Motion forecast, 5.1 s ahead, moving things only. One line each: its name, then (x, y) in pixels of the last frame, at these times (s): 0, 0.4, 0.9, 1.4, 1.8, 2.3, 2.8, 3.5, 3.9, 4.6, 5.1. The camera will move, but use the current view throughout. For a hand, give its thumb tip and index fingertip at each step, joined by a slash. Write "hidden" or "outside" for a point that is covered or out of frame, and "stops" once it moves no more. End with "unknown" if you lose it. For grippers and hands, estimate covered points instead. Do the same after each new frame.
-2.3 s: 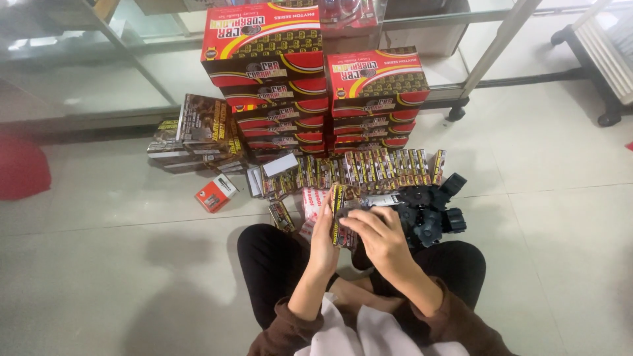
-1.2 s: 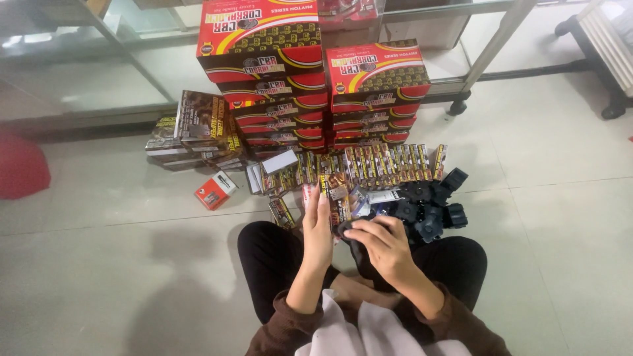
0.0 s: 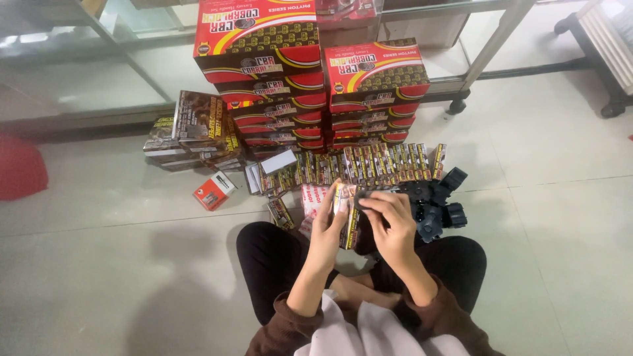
small brown and yellow hinge box: (346, 216) (334, 203) (339, 210) (344, 211) (346, 215) (331, 201) (340, 207) (342, 204) (342, 203) (345, 202) (335, 196)
dark cleaning cloth: (365, 232) (356, 253) (355, 242) (357, 244) (362, 242) (350, 260) (354, 258) (359, 251) (357, 252) (356, 252) (352, 257)
left hand: (341, 202)/(334, 178) (331, 195)/(323, 173) (332, 198)/(327, 177) (339, 200)/(335, 177) (342, 203)/(335, 179) (324, 197)/(314, 178) (327, 197)/(334, 188) (329, 197)/(332, 186) (331, 198)/(337, 188) (334, 196)/(341, 183) (320, 191)/(322, 166)
right hand: (366, 204)/(360, 201) (351, 231)/(344, 231) (358, 207)/(353, 201) (360, 215)/(356, 212) (363, 204)/(356, 202) (347, 236)/(342, 233) (364, 237)/(360, 234) (372, 218)/(369, 215) (368, 219)/(366, 216) (366, 225)/(361, 225) (364, 225)/(364, 220)

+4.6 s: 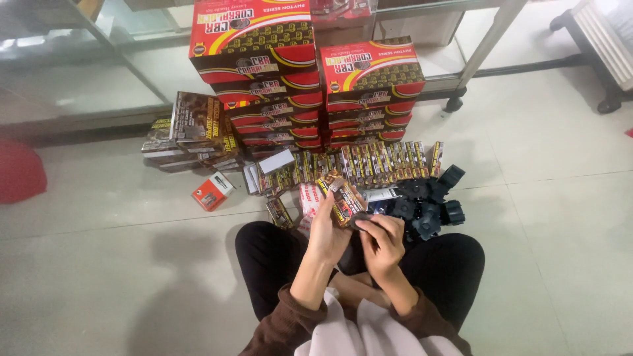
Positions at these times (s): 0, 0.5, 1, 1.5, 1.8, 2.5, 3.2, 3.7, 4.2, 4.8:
small brown and yellow hinge box: (342, 200) (331, 193) (344, 207) (345, 197) (342, 198) (344, 205) (350, 216) (348, 218) (347, 207) (330, 207)
dark cleaning cloth: (353, 249) (349, 253) (357, 254) (354, 250) (355, 230) (362, 227) (375, 232) (372, 243) (363, 229) (352, 254)
left hand: (331, 193)/(338, 181) (316, 188)/(318, 164) (313, 199)/(339, 170) (321, 185)/(344, 160) (312, 180)/(344, 161) (358, 209)/(350, 168) (362, 235)/(353, 191) (361, 239)/(354, 196) (342, 202)/(340, 183) (308, 180)/(331, 177)
right hand: (363, 222)/(358, 222) (361, 222)/(361, 217) (350, 226)/(338, 226) (351, 213)/(342, 213) (353, 198)/(346, 200) (361, 185)/(353, 185) (371, 193)/(362, 196) (368, 201)/(356, 206) (369, 201)/(360, 198) (346, 234)/(338, 234)

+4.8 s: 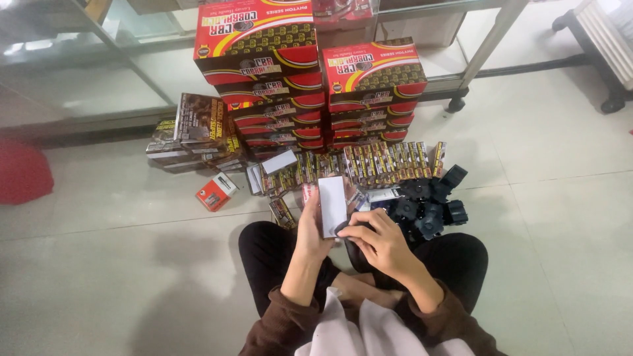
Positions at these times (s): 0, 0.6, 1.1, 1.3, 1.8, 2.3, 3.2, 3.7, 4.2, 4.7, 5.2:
small brown and yellow hinge box: (333, 207) (346, 209) (341, 209) (338, 212) (349, 211) (334, 208) (349, 214) (351, 218) (350, 210) (346, 212) (344, 213)
dark cleaning cloth: (356, 253) (358, 248) (359, 239) (350, 249) (360, 255) (347, 247) (359, 253) (375, 252) (373, 261) (358, 255) (363, 251)
left hand: (312, 180)/(335, 177) (334, 192)/(340, 183) (330, 193)/(333, 184) (328, 195)/(332, 185) (332, 200)/(333, 191) (318, 195)/(321, 186) (336, 197)/(339, 182) (341, 200)/(344, 185) (336, 199)/(339, 186) (334, 194)/(341, 181) (332, 198)/(335, 190)
right hand: (349, 234)/(342, 234) (345, 214)/(339, 212) (343, 194)/(341, 191) (339, 202)/(336, 198) (344, 216)/(344, 213) (344, 217)/(340, 214) (365, 210)/(357, 208) (347, 206)/(343, 206) (345, 218)/(340, 216) (355, 218)/(352, 215) (356, 214)/(352, 213)

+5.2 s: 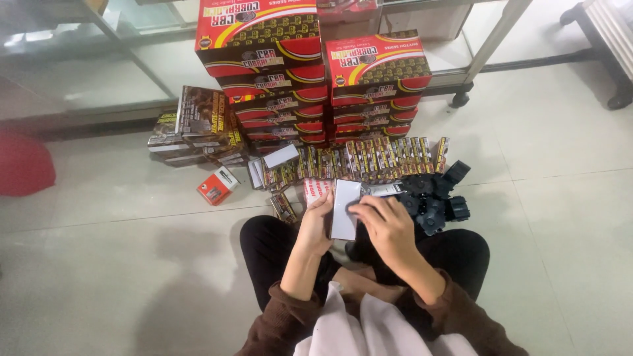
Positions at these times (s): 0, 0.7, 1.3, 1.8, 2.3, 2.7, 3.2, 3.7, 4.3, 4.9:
small brown and yellow hinge box: (345, 210) (340, 207) (340, 202) (345, 210) (330, 199) (338, 200) (343, 208) (345, 213) (349, 205) (350, 206)
dark cleaning cloth: (364, 247) (359, 256) (345, 246) (356, 242) (343, 251) (347, 250) (362, 248) (363, 248) (358, 258) (359, 245)
left hand: (333, 194)/(336, 187) (327, 192)/(330, 185) (326, 187)/(330, 177) (337, 193)/(339, 180) (322, 181)/(321, 168) (323, 186)/(324, 173) (327, 188)/(351, 194) (335, 193)/(356, 197) (338, 174)/(359, 175) (336, 183)/(351, 165)
right hand: (357, 210)/(352, 209) (344, 227)/(341, 230) (335, 226)/(331, 227) (354, 190)/(352, 187) (348, 217)/(345, 213) (354, 217)/(351, 211) (353, 198)/(352, 192) (351, 195)/(350, 192) (343, 212)/(341, 210) (365, 200)/(369, 199)

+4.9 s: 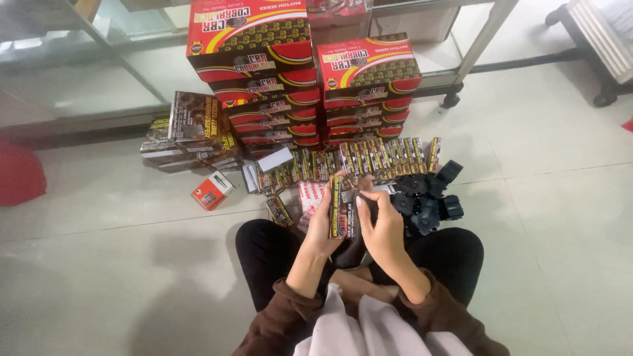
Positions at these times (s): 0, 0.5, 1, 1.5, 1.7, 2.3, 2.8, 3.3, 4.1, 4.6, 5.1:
small brown and yellow hinge box: (344, 207) (346, 209) (337, 191) (335, 186) (334, 187) (335, 194) (337, 195) (335, 203) (280, 205) (278, 214) (276, 206)
dark cleaning cloth: (354, 245) (361, 237) (348, 245) (349, 244) (354, 226) (352, 242) (356, 237) (350, 247) (309, 240) (302, 250) (305, 244)
left hand: (330, 184)/(344, 166) (328, 187)/(352, 172) (314, 168)/(339, 148) (308, 174)/(345, 163) (308, 178)/(337, 165) (308, 184)/(342, 174) (317, 178)/(343, 167) (318, 180)/(339, 173) (266, 194)/(274, 199) (252, 185)/(273, 199) (275, 196)/(257, 203)
right hand: (359, 200)/(363, 200) (366, 185)/(367, 184) (357, 200)/(356, 203) (361, 210)/(366, 207) (348, 215)/(351, 212) (350, 217)/(342, 220) (365, 212)/(364, 209) (352, 198)/(348, 193) (288, 214)/(292, 209) (289, 222)/(292, 218) (287, 210)/(285, 202)

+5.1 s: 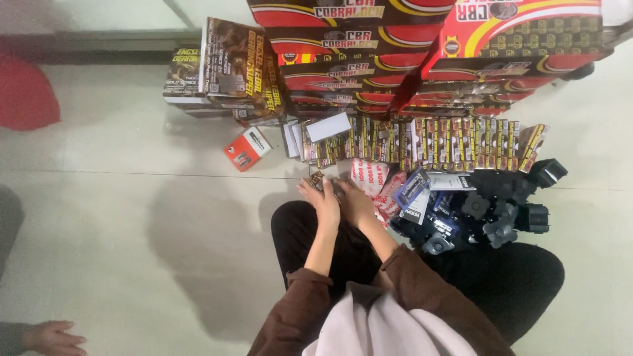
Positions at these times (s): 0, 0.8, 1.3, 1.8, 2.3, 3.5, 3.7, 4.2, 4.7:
dark cleaning cloth: (351, 235) (404, 231) (410, 222) (500, 281) (476, 336) (455, 344) (476, 335) (458, 331) (458, 317)
small brown and yellow hinge box: (418, 140) (419, 133) (428, 142) (434, 198) (452, 240) (460, 273) (452, 257) (469, 256) (475, 267)
left hand: (326, 179)/(301, 180) (417, 145)/(414, 147) (421, 159)/(413, 155) (424, 209)/(405, 181) (428, 233)/(427, 197) (432, 255)/(448, 207) (426, 235)/(438, 197) (439, 239)/(447, 195) (457, 249)/(452, 203)
right hand: (336, 192)/(332, 180) (428, 161)/(427, 149) (412, 175)/(423, 159) (536, 242)/(565, 255) (479, 305)/(465, 298) (452, 335)/(435, 315) (472, 287)/(461, 284) (460, 295)/(447, 295) (456, 289)/(449, 291)

